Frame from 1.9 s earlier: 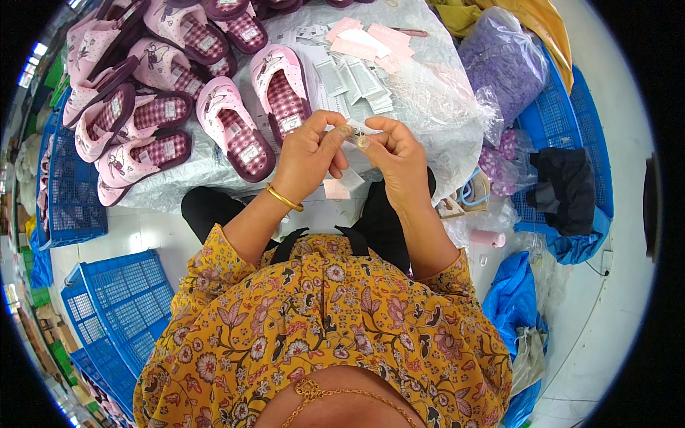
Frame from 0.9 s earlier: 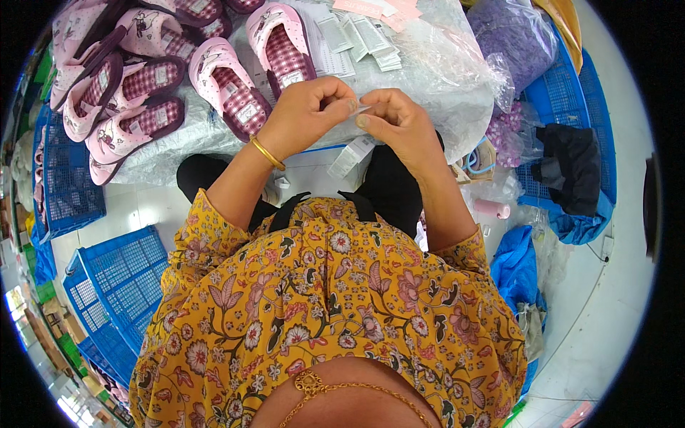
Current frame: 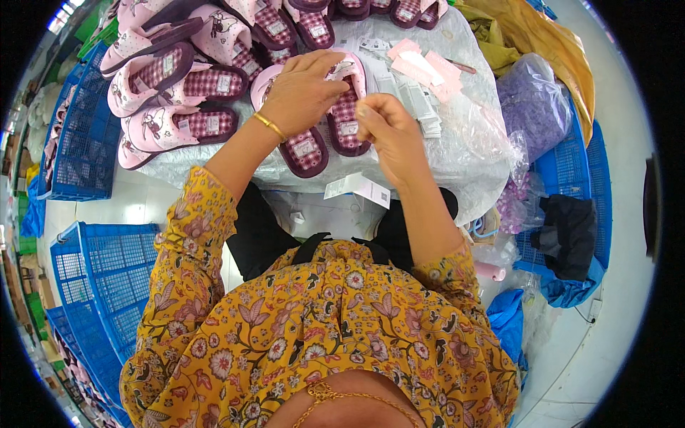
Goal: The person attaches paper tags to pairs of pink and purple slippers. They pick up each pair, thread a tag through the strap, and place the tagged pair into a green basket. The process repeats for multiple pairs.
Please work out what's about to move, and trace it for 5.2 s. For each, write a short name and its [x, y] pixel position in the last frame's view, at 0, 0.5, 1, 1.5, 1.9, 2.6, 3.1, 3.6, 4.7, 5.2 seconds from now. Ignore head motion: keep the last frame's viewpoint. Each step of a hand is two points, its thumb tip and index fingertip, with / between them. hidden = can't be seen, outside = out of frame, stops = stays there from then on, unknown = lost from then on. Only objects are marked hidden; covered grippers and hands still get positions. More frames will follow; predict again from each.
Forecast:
white barcode tag: [361, 189] [342, 188] [340, 186] [341, 185] [351, 195] [338, 193] [341, 195] [341, 196] [346, 183] [375, 136]
left hand: [337, 94]/[343, 90] [323, 101]/[327, 101] [324, 104]/[332, 103] [327, 103]/[332, 101] [316, 110]/[322, 99] [294, 120]/[303, 109] [295, 120]/[310, 107] [300, 119]/[310, 108] [298, 100]/[299, 96] [298, 102]/[299, 98]
right hand: [360, 112]/[358, 107] [338, 122]/[349, 108] [337, 123]/[348, 107] [335, 115]/[349, 106] [333, 117]/[335, 106] [322, 131]/[321, 123] [324, 131]/[326, 113] [322, 120]/[317, 106] [339, 175]/[351, 164] [378, 155]/[386, 149]

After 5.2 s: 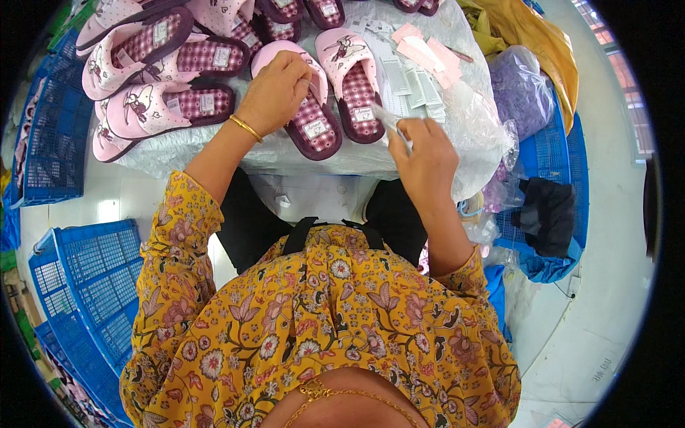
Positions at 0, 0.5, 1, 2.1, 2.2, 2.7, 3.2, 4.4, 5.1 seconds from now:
white barcode tag: [387, 119] [357, 120] [377, 114] hidden hidden hidden hidden [371, 124] [382, 132]
pink paper tag: hidden hidden [354, 162] [377, 128] [371, 125] [358, 131] stops
left hand: [306, 79]/[307, 76] [316, 98]/[320, 92] [313, 61]/[317, 64] [327, 81]/[326, 86] [330, 85]/[331, 88] [343, 94]/[343, 89] [343, 100]/[344, 93] [293, 84]/[294, 81] [305, 104]/[287, 87]
right hand: [392, 138]/[400, 133] [372, 135]/[377, 113] [366, 159]/[373, 146] [385, 136]/[390, 134] [379, 109]/[385, 109] [357, 102]/[361, 96] [356, 106]/[360, 100] [358, 106]/[367, 91] [327, 81]/[335, 65]

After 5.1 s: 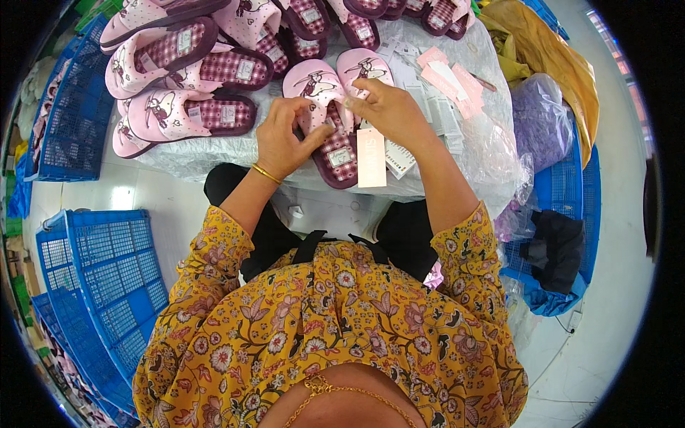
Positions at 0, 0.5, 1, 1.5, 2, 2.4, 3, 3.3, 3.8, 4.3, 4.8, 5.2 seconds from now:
pair of pink and purple slippers: [345, 112] [367, 118] hidden hidden hidden hidden hidden hidden hidden hidden hidden hidden
pair of pink and purple slippers: [376, 7] [376, 7] [376, 7] [376, 7] [376, 7] [376, 7] [376, 7] outside outside outside [346, 95] [334, 108]
white barcode tag: [397, 158] [447, 14] hidden hidden hidden hidden hidden hidden hidden hidden hidden hidden
pink paper tag: [371, 158] [402, 175] hidden hidden hidden hidden hidden hidden hidden hidden hidden hidden
left hand: [324, 124]/[308, 106] [289, 113]/[279, 105] [303, 117]/[295, 111] [303, 120]/[294, 113] [303, 119]/[296, 113] [301, 120]/[293, 114] [293, 121]/[286, 116] [291, 121]/[285, 116] [294, 123]/[288, 118] [299, 117]/[291, 113] [275, 103]/[268, 91] [270, 102]/[267, 93]
right hand: [347, 104]/[357, 87] [378, 118]/[384, 101] unknown

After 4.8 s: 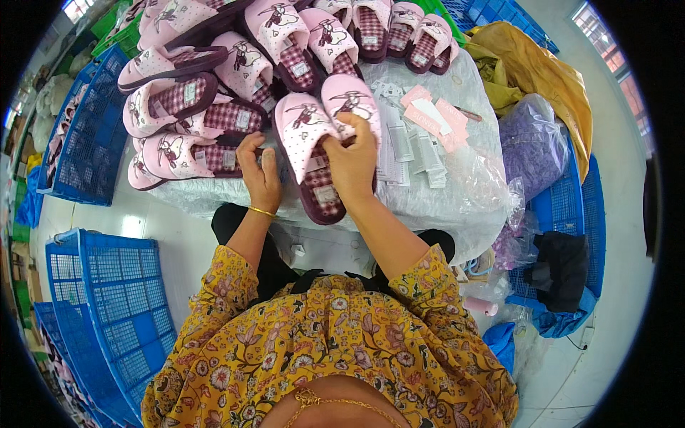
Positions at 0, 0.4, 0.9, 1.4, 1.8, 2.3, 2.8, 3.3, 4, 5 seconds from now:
pink paper tag: hidden hidden [420, 115] [417, 117] [425, 119] [385, 179] [401, 162] [403, 182] [404, 178] [423, 174]
left hand: [270, 150]/[263, 140] [265, 149]/[262, 141] [258, 152]/[258, 141] [260, 151]/[259, 141] [264, 149]/[260, 138] [368, 179]/[366, 166] [391, 138]/[388, 135] [395, 159]/[395, 149] [399, 170]/[397, 151] [419, 175]/[421, 167]
right hand: [325, 138]/[341, 121] [354, 171]/[359, 143] [433, 130]/[419, 152] [418, 127]/[427, 115] [426, 118]/[430, 114] [398, 182]/[398, 178] [459, 190]/[464, 181] [441, 158]/[441, 154] [444, 155]/[443, 147] [429, 174]/[430, 162]

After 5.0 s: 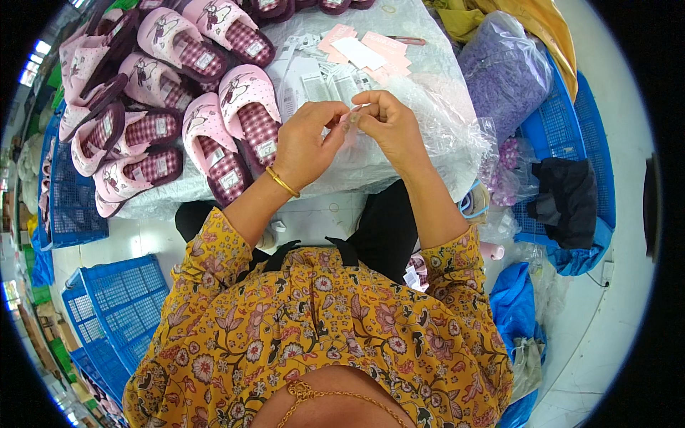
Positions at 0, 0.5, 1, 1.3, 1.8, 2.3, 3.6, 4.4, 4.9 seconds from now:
pink paper tag: [348, 120] [348, 135] [347, 132] [330, 142] [321, 210] [334, 197] [343, 202] [347, 204] [344, 209]
white barcode tag: [300, 112] [300, 112] [300, 112] [300, 112] [300, 112] [300, 112] [311, 133] [312, 137] [311, 149]
left hand: [341, 122]/[341, 112] [348, 119]/[354, 117] [337, 122]/[341, 117] [298, 144]/[302, 142] [261, 182]/[263, 178] [300, 115]/[301, 103] [312, 184]/[310, 171] [302, 184]/[298, 200] [306, 185]/[303, 201]
right hand: [355, 117]/[355, 104] [358, 123]/[359, 112] [369, 117]/[370, 104] [380, 117]/[383, 104] [379, 119]/[377, 110] [341, 163]/[341, 159] [352, 176]/[353, 174] [363, 180]/[362, 179] [364, 183]/[363, 183]

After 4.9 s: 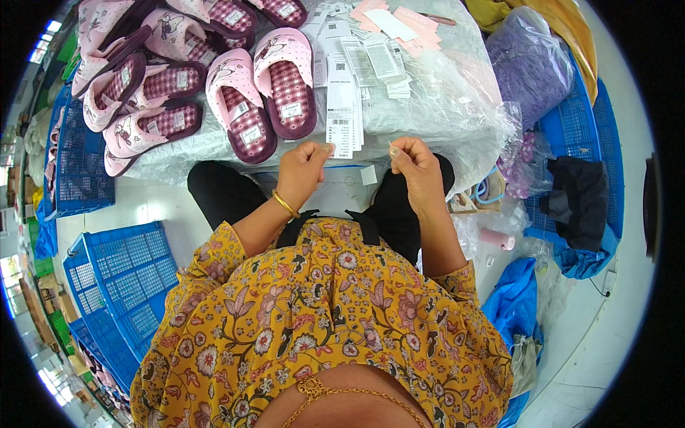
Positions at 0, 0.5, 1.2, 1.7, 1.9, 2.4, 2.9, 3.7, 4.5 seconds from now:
white barcode tag: [339, 110] [353, 143] [342, 150] [358, 159] [359, 172] [348, 178] [346, 174] [342, 184] [339, 173]
left hand: [331, 147]/[326, 164] [333, 191]/[328, 196] [338, 174]/[341, 162] [357, 179]/[361, 165] [360, 178]/[364, 164] [347, 150]/[355, 158] [353, 155]/[353, 156] [353, 157]/[347, 159] [342, 151]/[338, 153]
right hand: [391, 149]/[390, 149] [363, 142]/[363, 142] [352, 163]/[356, 156] [371, 164]/[376, 157] [371, 167]/[375, 161] [376, 155]/[382, 149] [370, 150]/[374, 144] stops

